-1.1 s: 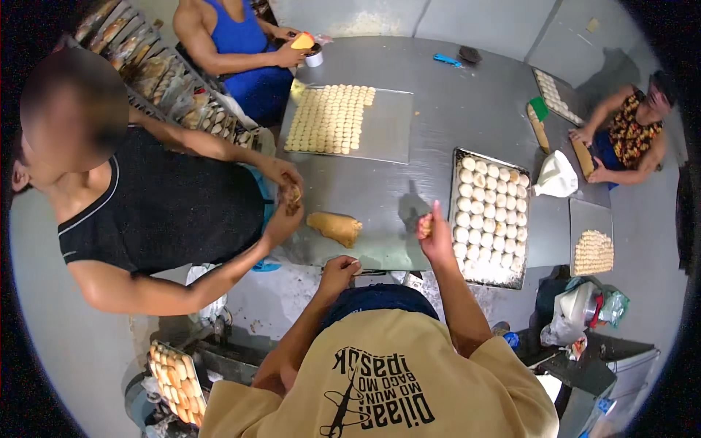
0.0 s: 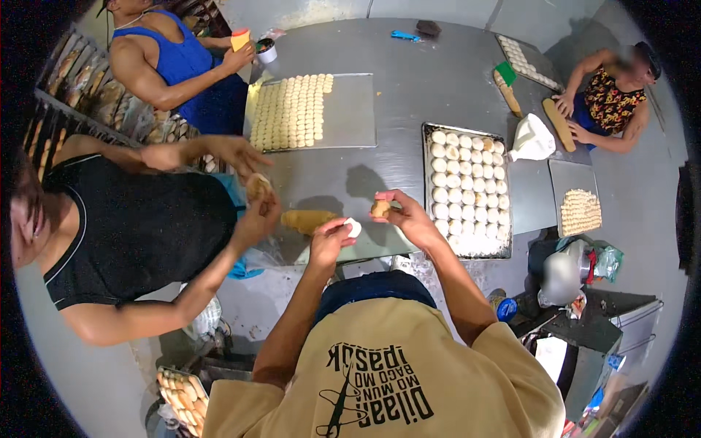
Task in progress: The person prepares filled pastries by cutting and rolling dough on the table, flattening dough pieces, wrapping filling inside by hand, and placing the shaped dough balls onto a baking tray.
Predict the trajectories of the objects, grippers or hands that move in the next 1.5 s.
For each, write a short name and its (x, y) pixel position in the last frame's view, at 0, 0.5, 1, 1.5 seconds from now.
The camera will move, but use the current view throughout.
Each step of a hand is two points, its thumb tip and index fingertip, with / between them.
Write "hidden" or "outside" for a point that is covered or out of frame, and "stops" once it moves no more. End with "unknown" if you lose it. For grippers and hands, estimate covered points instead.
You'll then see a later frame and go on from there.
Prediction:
white dough piece: (352, 228) (368, 218) (372, 209) (372, 219)
left hand: (349, 225)/(351, 220) (367, 210)/(373, 207) (372, 211)/(372, 201) (371, 219)/(374, 206)

